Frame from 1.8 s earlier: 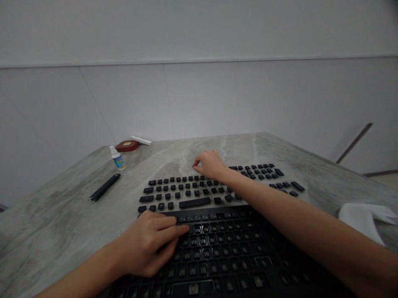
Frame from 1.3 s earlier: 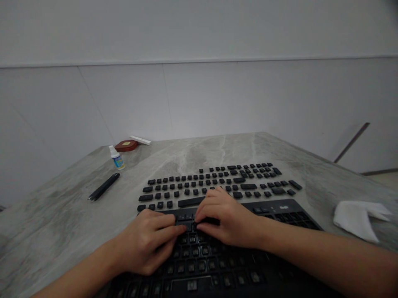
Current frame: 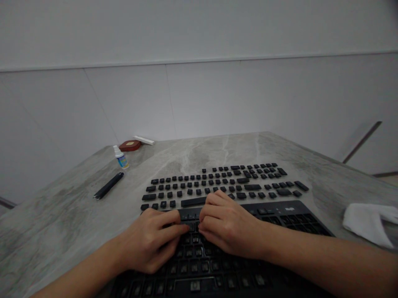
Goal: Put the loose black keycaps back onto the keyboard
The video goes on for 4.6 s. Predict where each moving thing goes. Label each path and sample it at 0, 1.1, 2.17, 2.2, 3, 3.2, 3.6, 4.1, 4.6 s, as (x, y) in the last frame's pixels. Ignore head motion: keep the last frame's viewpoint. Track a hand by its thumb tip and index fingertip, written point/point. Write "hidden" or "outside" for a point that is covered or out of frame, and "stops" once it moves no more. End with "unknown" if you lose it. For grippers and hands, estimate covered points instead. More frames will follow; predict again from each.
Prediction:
left hand: (177, 234)/(191, 232) (176, 235)/(192, 231) (176, 240)/(198, 231) (177, 241)/(199, 231) (180, 239)/(203, 233) (182, 237)/(203, 233) (180, 238)/(201, 235) (176, 233)/(191, 234) (179, 232)/(189, 238)
right hand: (199, 228)/(205, 231) (201, 230)/(201, 234) (203, 233)/(206, 236) (203, 233)/(206, 236) (207, 235)/(211, 243) (206, 236)/(214, 243) (206, 237)/(215, 242) (208, 236)/(214, 240) (210, 234)/(212, 238)

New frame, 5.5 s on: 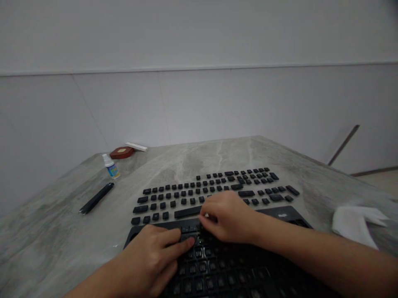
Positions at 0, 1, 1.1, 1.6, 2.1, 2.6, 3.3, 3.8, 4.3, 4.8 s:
small black keycap: (198, 177) (199, 175) (200, 202) (200, 240) (199, 238) (202, 240) (201, 240) stops
right hand: (201, 215)/(205, 218) (200, 181)/(201, 182) (202, 204)/(203, 203) (208, 246)/(206, 248) (206, 244)/(203, 246) (208, 248)/(206, 250) (205, 245)/(199, 238) (204, 243)/(201, 237) (220, 233)/(206, 234) (222, 242)/(204, 247)

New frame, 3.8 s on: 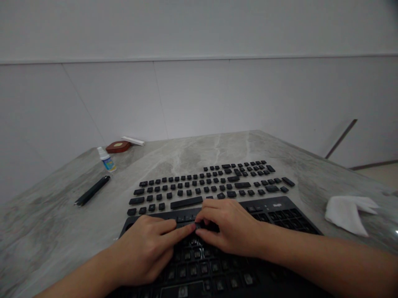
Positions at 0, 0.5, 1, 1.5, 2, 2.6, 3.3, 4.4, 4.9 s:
small black keycap: (206, 169) (206, 169) (206, 169) (206, 169) (206, 169) (206, 169) (206, 169) (205, 166) (212, 189)
left hand: (171, 242)/(196, 228) (171, 242)/(196, 227) (171, 242)/(196, 227) (175, 240)/(199, 230) (175, 240)/(202, 231) (171, 242)/(198, 236) (170, 236)/(191, 235) (168, 237)/(185, 239) (166, 234)/(185, 237)
right hand: (199, 231)/(197, 226) (215, 221)/(201, 223) (216, 230)/(199, 235) (214, 234)/(201, 238) (211, 233)/(203, 238) (213, 238)/(208, 244) (215, 158)/(209, 160) (203, 164)/(206, 163) (216, 189)/(216, 192)

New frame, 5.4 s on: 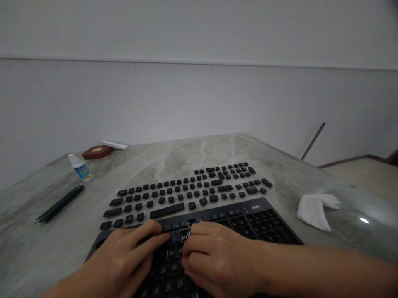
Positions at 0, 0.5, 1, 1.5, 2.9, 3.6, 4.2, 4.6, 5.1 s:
small black keycap: (190, 216) (189, 241) (222, 167) (210, 185) (191, 236) (192, 239) (193, 238) (193, 238) (192, 235)
left hand: (145, 250)/(169, 240) (174, 239)/(180, 241) (172, 254)/(192, 241) (173, 250)/(191, 240) (174, 253)/(189, 244) (177, 275)/(193, 258) (177, 259)/(190, 246) (177, 260)/(195, 239) (177, 259)/(196, 238)
right hand: (188, 271)/(194, 271) (197, 244)/(192, 246) (225, 170)/(225, 171) (216, 188)/(216, 191) (196, 240)/(195, 241) (199, 242)/(198, 243) (202, 242)/(195, 242) (204, 241)/(199, 242) (207, 244)/(196, 245)

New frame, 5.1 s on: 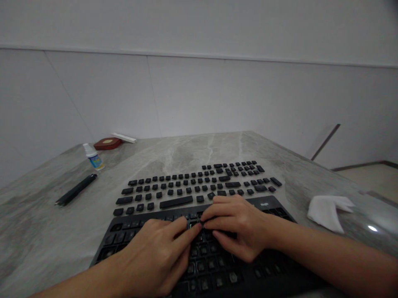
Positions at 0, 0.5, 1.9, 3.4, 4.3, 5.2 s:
small black keycap: (204, 167) (204, 167) (204, 167) (204, 167) (196, 169) (210, 224)
left hand: (188, 246)/(206, 228) (187, 248)/(210, 228) (180, 243)/(209, 229) (180, 246)/(201, 241) (180, 245)/(201, 240) (181, 246)/(207, 237)
right hand: (217, 234)/(207, 234) (216, 235)/(211, 239) (218, 240)/(212, 240) (206, 161)/(207, 160) (200, 173)/(200, 173) (214, 227)/(213, 231)

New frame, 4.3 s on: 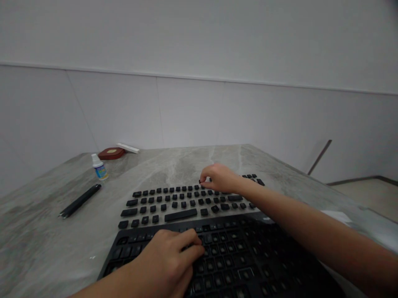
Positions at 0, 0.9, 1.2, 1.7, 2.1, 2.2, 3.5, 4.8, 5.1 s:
small black keycap: (200, 181) (218, 237) (219, 235) (221, 238) stops
left hand: (188, 260)/(209, 254) (190, 260)/(214, 251) (190, 261)/(215, 252) (192, 264)/(220, 245) (192, 266)/(222, 243) (191, 265)/(221, 242) (192, 261)/(224, 242) (190, 261)/(215, 251) (191, 261)/(215, 252)
right hand: (204, 186)/(204, 186) (221, 241)/(219, 245) (224, 244)/(223, 248) (226, 247)/(222, 248) (228, 246)/(224, 248) (228, 246)/(224, 249) (226, 248)/(229, 254) (230, 244)/(223, 249) (231, 238)/(221, 240)

